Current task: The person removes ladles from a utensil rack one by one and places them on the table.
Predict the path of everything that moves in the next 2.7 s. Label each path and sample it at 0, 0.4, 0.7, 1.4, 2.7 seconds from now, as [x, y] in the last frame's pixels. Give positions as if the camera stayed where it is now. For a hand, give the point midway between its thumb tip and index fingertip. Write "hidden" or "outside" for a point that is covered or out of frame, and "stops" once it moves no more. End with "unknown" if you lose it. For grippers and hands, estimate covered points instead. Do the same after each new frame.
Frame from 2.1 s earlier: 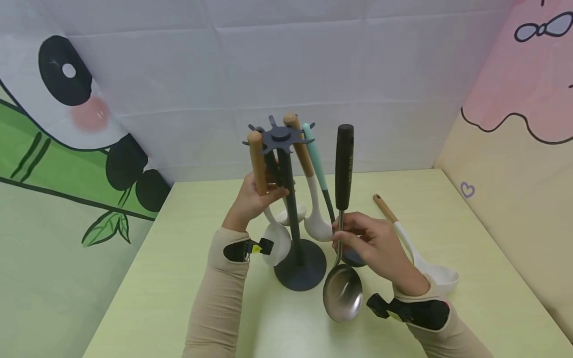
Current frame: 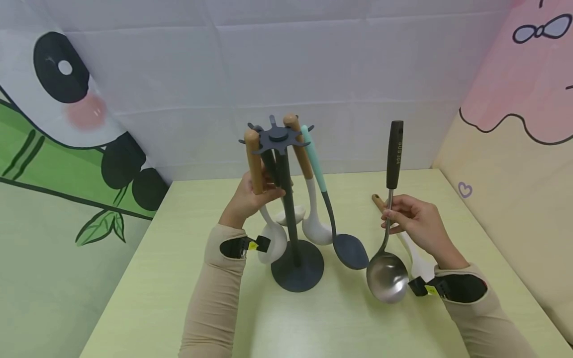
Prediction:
steel ladle with black handle: [389, 215] [388, 213] [384, 214] [379, 218] [376, 227]
right hand: [374, 211] [374, 207] [369, 206] [364, 208] [361, 216]

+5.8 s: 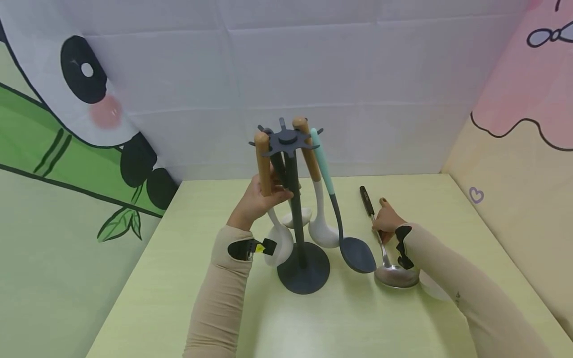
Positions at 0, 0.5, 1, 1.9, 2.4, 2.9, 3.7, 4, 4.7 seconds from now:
steel ladle with black handle: hidden [381, 242] [381, 241] [372, 213] stops
dark ladle with mint handle: [334, 200] [334, 200] [334, 200] [334, 200] [334, 200] [334, 200] [317, 205] [316, 206] [320, 208]
left hand: [285, 185] [285, 185] [279, 181] [262, 174] [255, 191] [281, 188] [274, 182] [257, 147] [262, 135]

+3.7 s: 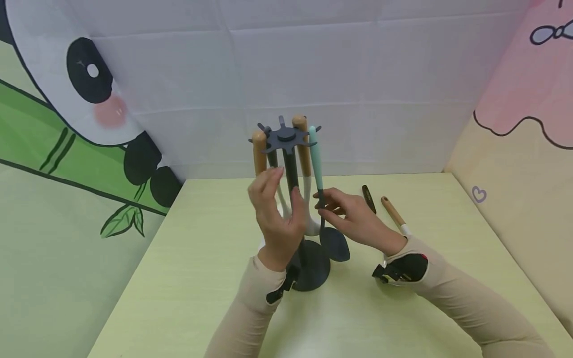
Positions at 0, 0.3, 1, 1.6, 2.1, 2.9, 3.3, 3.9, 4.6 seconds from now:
dark ladle with mint handle: [321, 196] [320, 197] [324, 199] [333, 199] [330, 201] [328, 207] [327, 210] [327, 213] [337, 202]
dark grey utensil rack: [295, 204] [295, 204] [297, 208] [302, 208] [298, 210] [293, 213] [290, 214] stops
left hand: [279, 178] [263, 143] [267, 133] [268, 132] [262, 133] [257, 133] [254, 132] stops
right hand: [309, 206] [309, 207] [309, 209] [314, 210] [313, 211] [313, 216] [313, 219] [314, 223] [323, 215]

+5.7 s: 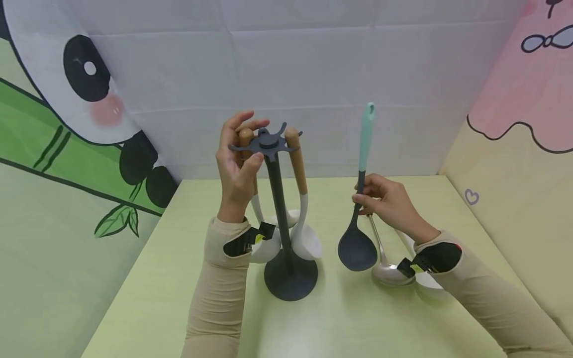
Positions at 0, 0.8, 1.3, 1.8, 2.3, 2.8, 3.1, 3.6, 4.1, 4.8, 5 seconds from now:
dark ladle with mint handle: hidden [360, 210] [356, 218] [355, 222] [352, 226] [350, 226] [349, 225] [350, 229] [351, 232] stops
right hand: [346, 196] [349, 207] [346, 217] [344, 222] [342, 226] [341, 227] [340, 227] [341, 228] [340, 232] [343, 236] [343, 236]

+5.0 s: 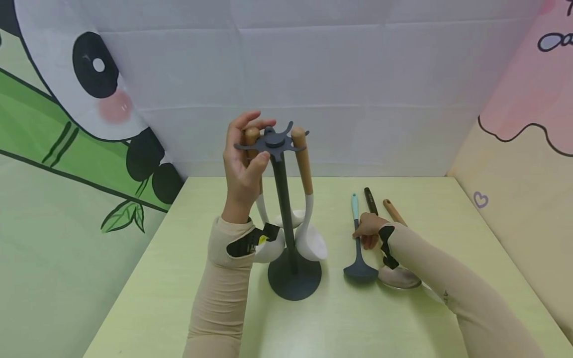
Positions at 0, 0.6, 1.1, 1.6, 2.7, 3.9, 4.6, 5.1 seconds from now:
white ladle with wooden handle: [309, 196] [309, 196] [309, 196] [308, 196] [301, 203] [308, 206] [322, 202] [330, 201]
dark grey utensil rack: [286, 215] [287, 215] [286, 216] [286, 217] [276, 218] [273, 217] stops
left hand: [256, 133] [243, 136] [256, 136] [256, 137] [237, 135] [232, 131] [227, 132] [221, 134]
right hand: [348, 237] [340, 211] [308, 184] [295, 185] [289, 195] [296, 199] [310, 195] [318, 192]

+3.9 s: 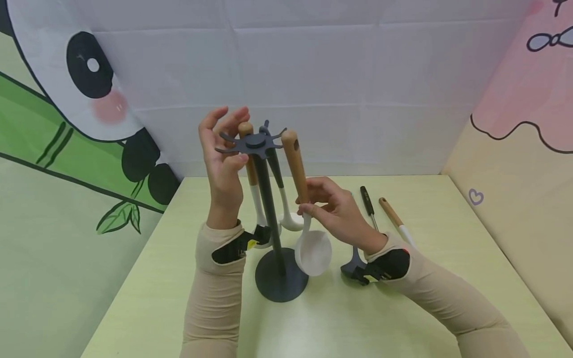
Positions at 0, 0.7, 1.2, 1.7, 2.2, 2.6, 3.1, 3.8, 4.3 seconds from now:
white ladle with wooden handle: [304, 204] [318, 200] [326, 199] [332, 200] [332, 204] [332, 210] [329, 215] stops
left hand: [228, 131] [224, 132] [218, 133] [215, 133] stops
right hand: [293, 198] [307, 193] [315, 191] [321, 186] [322, 187] [323, 191] [320, 195] stops

